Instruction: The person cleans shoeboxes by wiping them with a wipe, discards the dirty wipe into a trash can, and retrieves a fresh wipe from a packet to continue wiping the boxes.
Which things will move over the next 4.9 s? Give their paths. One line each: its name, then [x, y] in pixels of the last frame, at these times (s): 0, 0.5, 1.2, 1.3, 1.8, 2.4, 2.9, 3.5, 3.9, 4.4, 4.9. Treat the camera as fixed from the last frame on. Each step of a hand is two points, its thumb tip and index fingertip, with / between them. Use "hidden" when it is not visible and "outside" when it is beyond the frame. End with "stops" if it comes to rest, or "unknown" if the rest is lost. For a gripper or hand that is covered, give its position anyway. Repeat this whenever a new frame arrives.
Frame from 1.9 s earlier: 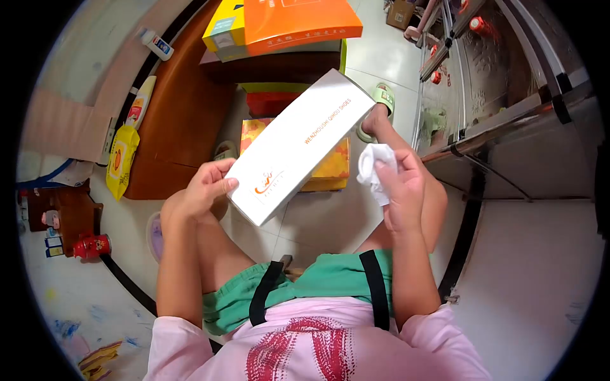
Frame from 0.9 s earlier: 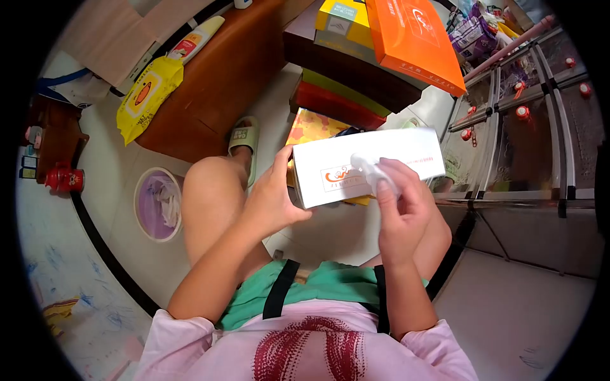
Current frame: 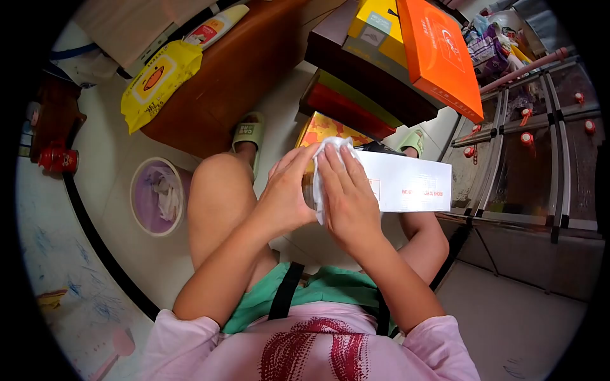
white shoebox with orange lettering: [384, 181] [385, 181] [385, 184] [384, 184] [390, 184] [404, 190] [404, 190] [404, 190] [404, 190] [404, 190] [394, 185]
white wet wipe: [327, 167] [327, 168] [321, 192] [323, 191] [387, 194] [364, 223] [368, 238] [355, 257] [348, 241] [348, 252] [383, 189]
left hand: [323, 210]/[317, 145] [320, 214]/[316, 146] [320, 209]/[318, 148] [319, 209]/[318, 148] [333, 217]/[325, 140] [348, 229]/[341, 199] [344, 248]/[359, 218] [351, 239]/[357, 243] [332, 247]/[337, 235] [333, 242]/[355, 227] [332, 221]/[328, 133]
right hand: [325, 195]/[323, 157] [328, 193]/[329, 159] [325, 224]/[321, 186] [328, 224]/[324, 188] [410, 209]/[399, 183] [390, 228]/[372, 210] [406, 218]/[378, 218] [372, 255]/[385, 211] [385, 243]/[386, 235] [362, 258]/[367, 249] [364, 217]/[379, 206]

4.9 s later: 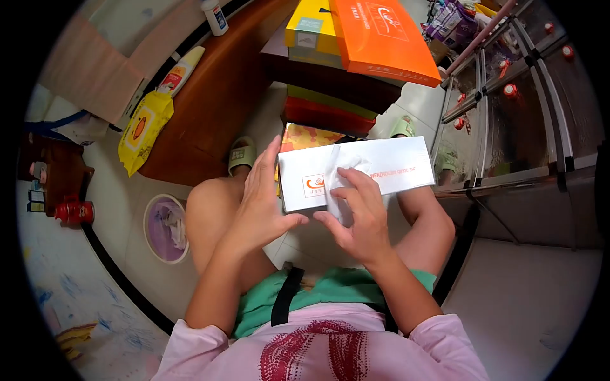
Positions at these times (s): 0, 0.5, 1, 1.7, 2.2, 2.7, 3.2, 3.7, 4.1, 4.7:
white wet wipe: [341, 178] [306, 152] [291, 160] [287, 164] [284, 168] [287, 164] [295, 163] [299, 165] [320, 174] [306, 176]
left hand: [304, 218]/[275, 139] [298, 210]/[271, 137] [298, 207]/[271, 138] [297, 210]/[280, 154] [298, 211]/[279, 152] [298, 211]/[280, 154] [299, 208]/[281, 154] [300, 207]/[282, 152] [299, 207]/[281, 148] [297, 209]/[280, 147]
right hand: [330, 209]/[339, 195] [305, 194]/[296, 157] [294, 187]/[288, 164] [296, 160]/[295, 154] [292, 165]/[290, 158] [293, 161]/[291, 153] [295, 180]/[287, 165] [298, 188]/[287, 170] [323, 197]/[312, 171] [313, 208]/[297, 197]

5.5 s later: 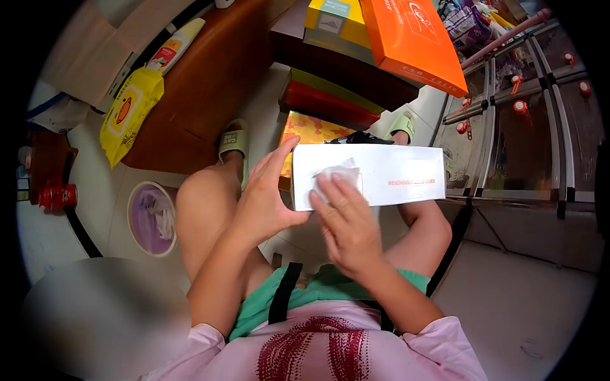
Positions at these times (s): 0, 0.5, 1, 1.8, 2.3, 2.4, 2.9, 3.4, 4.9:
white shoebox with orange lettering: [369, 175] [374, 177] [373, 176] [372, 179] [377, 178] [376, 178] [377, 182] stops
white wet wipe: [336, 178] [346, 154] [345, 147] [325, 140] [346, 162] [374, 162] [337, 179] [341, 186] [371, 200]
left hand: [306, 208]/[296, 139] [307, 210]/[298, 141] [308, 211]/[297, 144] [306, 208]/[292, 144] [311, 209]/[306, 140] [309, 209]/[307, 141] [308, 211]/[314, 146] [302, 208]/[314, 145] [335, 209]/[366, 146]
right hand: [326, 222]/[315, 194] [329, 196]/[325, 161] [322, 195]/[319, 154] [314, 181]/[314, 143] [332, 205]/[333, 168] [351, 207]/[356, 170] [330, 226]/[326, 195] [326, 226]/[323, 199] [363, 232]/[367, 198]

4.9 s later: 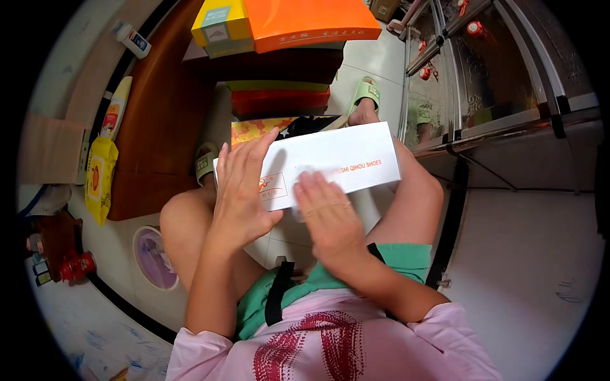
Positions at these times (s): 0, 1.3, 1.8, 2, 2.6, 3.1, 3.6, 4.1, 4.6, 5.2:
white wet wipe: [307, 185] [310, 164] [289, 161] [293, 158] [316, 144] [328, 145] [328, 162] [303, 189] [398, 162] [408, 179]
left hand: [276, 205]/[273, 134] [275, 206]/[270, 131] [278, 208]/[266, 133] [278, 209]/[264, 131] [279, 204]/[266, 130] [276, 207]/[264, 129] [276, 199]/[266, 123] [277, 202]/[265, 124] [277, 202]/[270, 119] [360, 175]/[345, 132]
right hand: [311, 220]/[301, 184] [304, 186]/[302, 158] [296, 190]/[288, 156] [291, 189]/[288, 152] [303, 184]/[308, 144] [317, 185]/[321, 143] [321, 189]/[323, 149] [311, 208]/[300, 175] [399, 187]/[394, 159] [426, 174]/[411, 155]

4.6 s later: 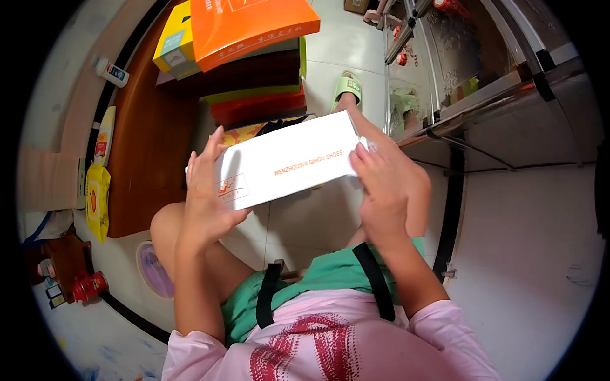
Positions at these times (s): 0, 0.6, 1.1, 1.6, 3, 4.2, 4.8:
white shoebox with orange lettering: [276, 164] [265, 163] [265, 163] [265, 163] [264, 170] stops
white wet wipe: [360, 154] [371, 171] [323, 192] [346, 166] [318, 150] [343, 161] [337, 138]
left hand: [244, 208]/[221, 131] [307, 173]/[289, 132] [312, 175]/[308, 177] [304, 213]/[299, 165] [288, 197]/[275, 134] [287, 200]/[276, 134] [281, 201]/[276, 135]
right hand: [366, 180]/[355, 152] [392, 163]/[373, 145] [350, 190]/[346, 170] [354, 186]/[361, 166] [276, 223]/[296, 156] [295, 222]/[327, 160] [292, 198]/[320, 140]

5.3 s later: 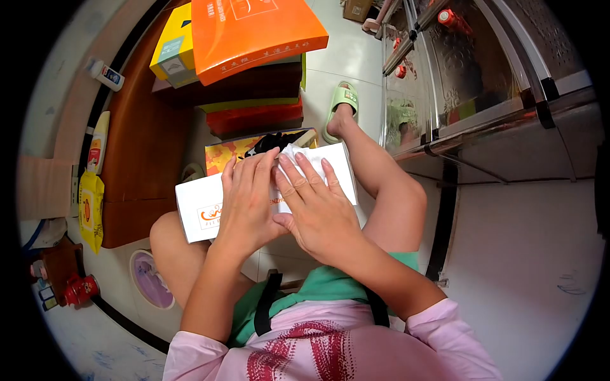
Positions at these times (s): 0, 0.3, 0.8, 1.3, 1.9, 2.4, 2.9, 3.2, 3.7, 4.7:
white shoebox with orange lettering: [268, 190] [268, 189] [267, 189] [267, 189] [269, 188] [257, 189] [256, 191] [257, 187] [252, 192] [236, 197]
white wet wipe: [298, 162] [333, 152] [336, 195] [343, 206] [345, 199] [339, 176] [335, 175] [331, 154] [297, 155] [183, 207]
left hand: [285, 215]/[280, 152] [284, 220]/[277, 152] [286, 215]/[277, 151] [283, 217]/[278, 152] [284, 216]/[278, 152] [240, 240]/[190, 172] [255, 231]/[198, 171] [274, 229]/[230, 157] [239, 234]/[185, 166] [153, 210]/[160, 177]
right hand: [277, 217]/[278, 169] [302, 196]/[310, 153] [302, 239]/[308, 195] [334, 223]/[321, 211] [342, 216]/[325, 204] [331, 207]/[332, 173] [302, 217]/[327, 174] [281, 210]/[316, 151] [254, 220]/[286, 155] [198, 252]/[180, 213]

